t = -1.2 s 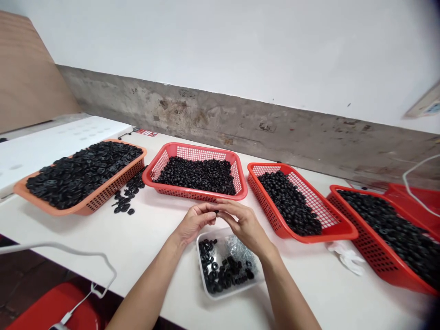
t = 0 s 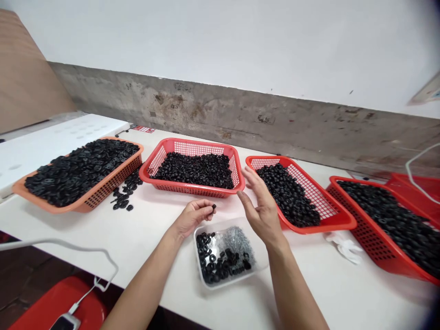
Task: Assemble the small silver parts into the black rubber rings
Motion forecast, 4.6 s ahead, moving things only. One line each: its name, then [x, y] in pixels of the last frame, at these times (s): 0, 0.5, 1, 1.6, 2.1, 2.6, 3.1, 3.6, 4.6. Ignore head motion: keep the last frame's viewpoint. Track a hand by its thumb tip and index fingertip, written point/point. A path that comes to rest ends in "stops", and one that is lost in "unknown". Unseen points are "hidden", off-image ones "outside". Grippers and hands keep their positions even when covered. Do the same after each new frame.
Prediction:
left hand: [214, 210]/[215, 208] [214, 210]/[214, 208] [214, 210]/[215, 208] [214, 208]/[216, 207] [214, 208]/[218, 204] [214, 209]/[216, 198] [212, 206]/[212, 197] [212, 206]/[215, 200] [212, 207]/[217, 203]
right hand: [241, 192]/[243, 170] [233, 196]/[224, 190] [247, 192]/[244, 177] [223, 204]/[213, 202] [220, 205]/[212, 202] [221, 206]/[212, 205] [213, 210]/[208, 199] [212, 207]/[208, 200] [208, 214]/[206, 197]

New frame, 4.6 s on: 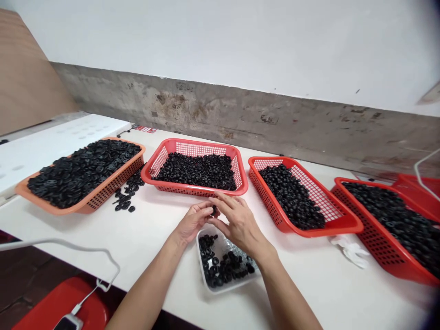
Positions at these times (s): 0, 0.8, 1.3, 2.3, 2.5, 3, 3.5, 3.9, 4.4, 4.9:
left hand: [215, 210]/[219, 205] [215, 212]/[218, 209] [214, 210]/[216, 211] [216, 212]/[219, 213] [217, 213]/[221, 214] [215, 214]/[220, 212] [215, 212]/[217, 212] [216, 212]/[220, 213] [217, 213]/[219, 218] [217, 212]/[222, 213]
right hand: [211, 217]/[209, 199] [211, 218]/[211, 210] [205, 225]/[201, 200] [215, 216]/[210, 206] [214, 217]/[210, 211] [220, 212]/[212, 208] [215, 216]/[212, 206] [213, 213]/[212, 207] [214, 214]/[211, 213] [211, 213]/[214, 216]

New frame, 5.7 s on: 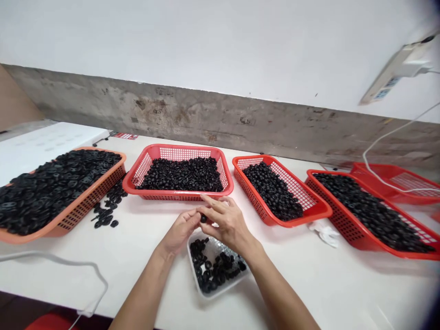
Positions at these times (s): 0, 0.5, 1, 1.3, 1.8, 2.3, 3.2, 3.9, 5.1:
left hand: [205, 216]/[212, 214] [204, 213]/[207, 215] [206, 214]/[208, 219] [207, 215]/[205, 224] [201, 207]/[202, 209] [194, 205]/[195, 208] [192, 206]/[194, 209] [198, 212]/[198, 217] [202, 209]/[201, 212]
right hand: [202, 219]/[197, 210] [200, 217]/[197, 207] [204, 213]/[202, 210] [202, 217]/[203, 219] [276, 196]/[276, 180] [300, 291]/[295, 279] [306, 299]/[296, 292] [283, 282]/[278, 272] [204, 259]/[201, 258]

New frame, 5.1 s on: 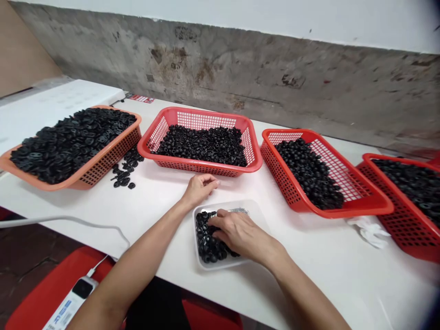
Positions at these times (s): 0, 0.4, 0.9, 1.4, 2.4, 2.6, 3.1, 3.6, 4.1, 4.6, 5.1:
left hand: [220, 182]/[218, 186] [225, 183]/[228, 184] [227, 188]/[227, 186] [227, 190]/[227, 184] [231, 195]/[231, 192] [230, 194]/[230, 191] [230, 194]/[229, 190] [230, 194]/[229, 190] [228, 194]/[229, 190] [226, 194]/[231, 191] [229, 196]/[231, 195]
right hand: [218, 232]/[215, 230] [225, 191]/[227, 199] [230, 186]/[233, 202] [239, 222]/[235, 223] [237, 218]/[235, 224] [236, 220]/[230, 219] [240, 218]/[235, 222] [250, 214]/[244, 219] [252, 216]/[247, 223] [247, 220]/[239, 227] [238, 218]/[238, 224]

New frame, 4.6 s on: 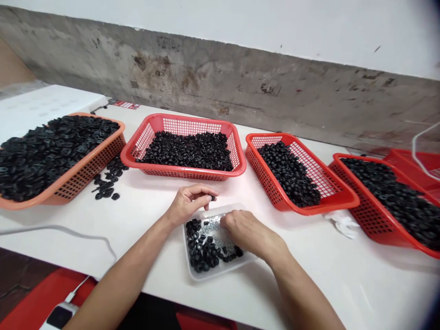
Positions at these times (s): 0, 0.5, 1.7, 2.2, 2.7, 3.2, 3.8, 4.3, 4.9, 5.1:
black rubber ring: [212, 198] [213, 200] hidden [213, 209] [216, 211] hidden hidden hidden [221, 215] [222, 213]
small silver metal part: hidden hidden [223, 214] [221, 209] [232, 212] stops
left hand: [212, 200]/[217, 196] [215, 202]/[217, 201] [219, 208]/[218, 211] [222, 211]/[223, 211] [223, 213]/[226, 212] [222, 214]/[227, 214] [225, 214]/[225, 220] stops
right hand: [234, 224]/[228, 232] [226, 222]/[227, 229] [230, 218]/[226, 219] [230, 215]/[221, 214] [235, 215]/[229, 205] [233, 213]/[233, 225] [244, 210]/[237, 208] [234, 214]/[230, 220] [237, 219]/[232, 213] [234, 218]/[231, 219]

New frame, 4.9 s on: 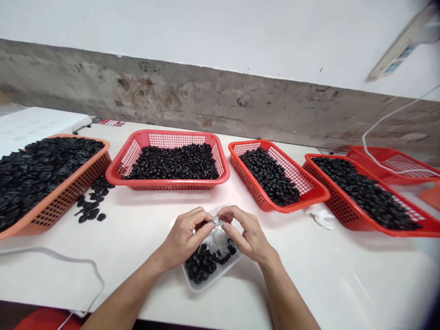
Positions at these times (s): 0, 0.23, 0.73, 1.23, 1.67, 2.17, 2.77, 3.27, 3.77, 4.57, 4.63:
right hand: [223, 225]/[218, 220] [221, 224]/[218, 226] [224, 224]/[222, 228] [219, 223]/[220, 228] [243, 229]/[239, 228] unknown

